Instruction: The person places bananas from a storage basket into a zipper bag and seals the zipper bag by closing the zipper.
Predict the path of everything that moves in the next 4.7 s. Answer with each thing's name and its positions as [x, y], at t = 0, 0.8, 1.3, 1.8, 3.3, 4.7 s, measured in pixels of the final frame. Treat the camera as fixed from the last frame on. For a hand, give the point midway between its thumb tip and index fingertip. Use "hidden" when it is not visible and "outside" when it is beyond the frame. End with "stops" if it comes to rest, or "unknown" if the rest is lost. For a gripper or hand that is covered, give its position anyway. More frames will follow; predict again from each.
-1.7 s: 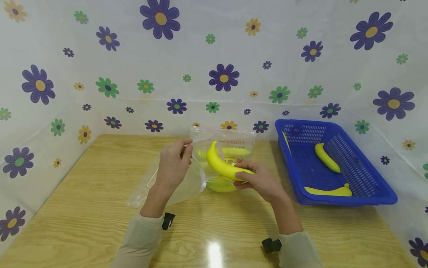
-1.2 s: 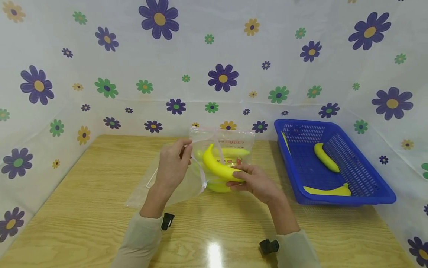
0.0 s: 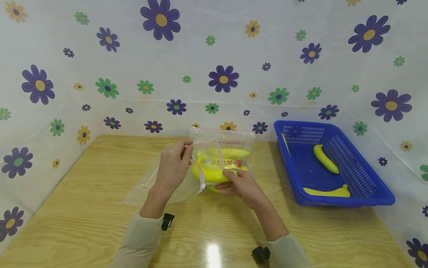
yellow banana: [209, 175] [203, 175] [191, 177] stops
right hand: [214, 170] [214, 171] [213, 173] [213, 172] [281, 148] [295, 185]

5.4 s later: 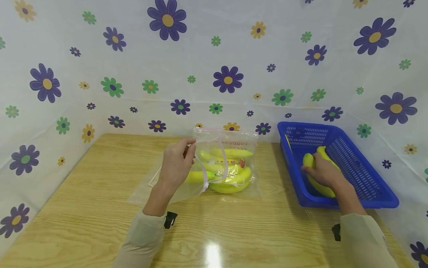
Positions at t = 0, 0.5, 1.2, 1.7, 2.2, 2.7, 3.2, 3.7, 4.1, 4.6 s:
yellow banana: [314, 179] [316, 152] [315, 140] [283, 154] [269, 168] [268, 167] [248, 163] [240, 163] [231, 170] [225, 174]
right hand: [295, 162] [307, 144] [310, 134] [288, 143] [269, 147] [261, 148] [251, 153] [248, 155] [238, 162] [232, 167]

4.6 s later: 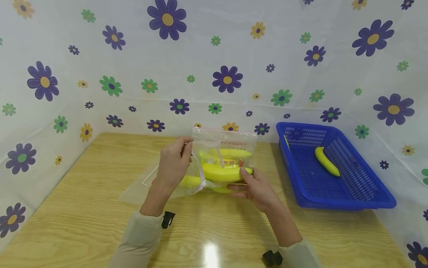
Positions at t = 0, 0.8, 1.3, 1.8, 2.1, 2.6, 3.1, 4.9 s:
yellow banana: [224, 173] [216, 175] [208, 174] [198, 178] [193, 177] stops
right hand: [231, 166] [224, 169] [222, 172] [216, 177] [217, 173] [222, 168] [239, 164] unknown

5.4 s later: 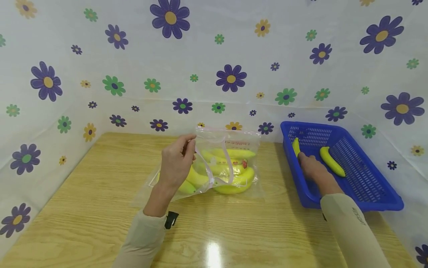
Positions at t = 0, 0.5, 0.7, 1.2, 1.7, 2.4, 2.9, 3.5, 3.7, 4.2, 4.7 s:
yellow banana: [296, 148] [305, 155] [307, 149] [296, 139] [249, 159] [227, 175] [222, 175] [216, 173] [215, 173] [209, 171] [206, 171]
right hand: [288, 159] [296, 156] [300, 150] [293, 142] [254, 158] [232, 170] [225, 174] [223, 171] [222, 171] [221, 173] [224, 174]

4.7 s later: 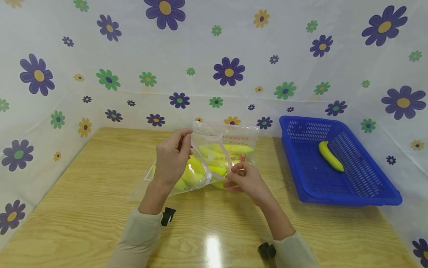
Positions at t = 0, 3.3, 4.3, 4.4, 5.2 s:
yellow banana: [330, 157] hidden [274, 137] [264, 143] [231, 166]

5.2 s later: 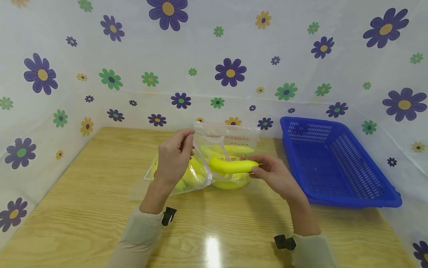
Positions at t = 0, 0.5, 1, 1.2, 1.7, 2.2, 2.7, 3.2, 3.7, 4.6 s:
clear zipper bag: [184, 167] [184, 166] [184, 167] [184, 167] [184, 167] [186, 170] [185, 172] [185, 174] [183, 175] [195, 176]
yellow banana: [179, 184] hidden hidden hidden hidden hidden hidden hidden [170, 175] [176, 187]
yellow banana: [232, 166] [222, 160] [220, 166] [219, 166] [214, 165] [211, 164] [200, 160] [190, 155] [195, 158] [187, 155]
left hand: [189, 135] [189, 135] [189, 135] [189, 135] [189, 135] [199, 142] [208, 151] [203, 164] [157, 151] [151, 169]
right hand: [241, 162] [230, 160] [227, 164] [228, 166] [222, 170] [219, 170] [218, 167] [217, 166] [215, 165] [223, 151]

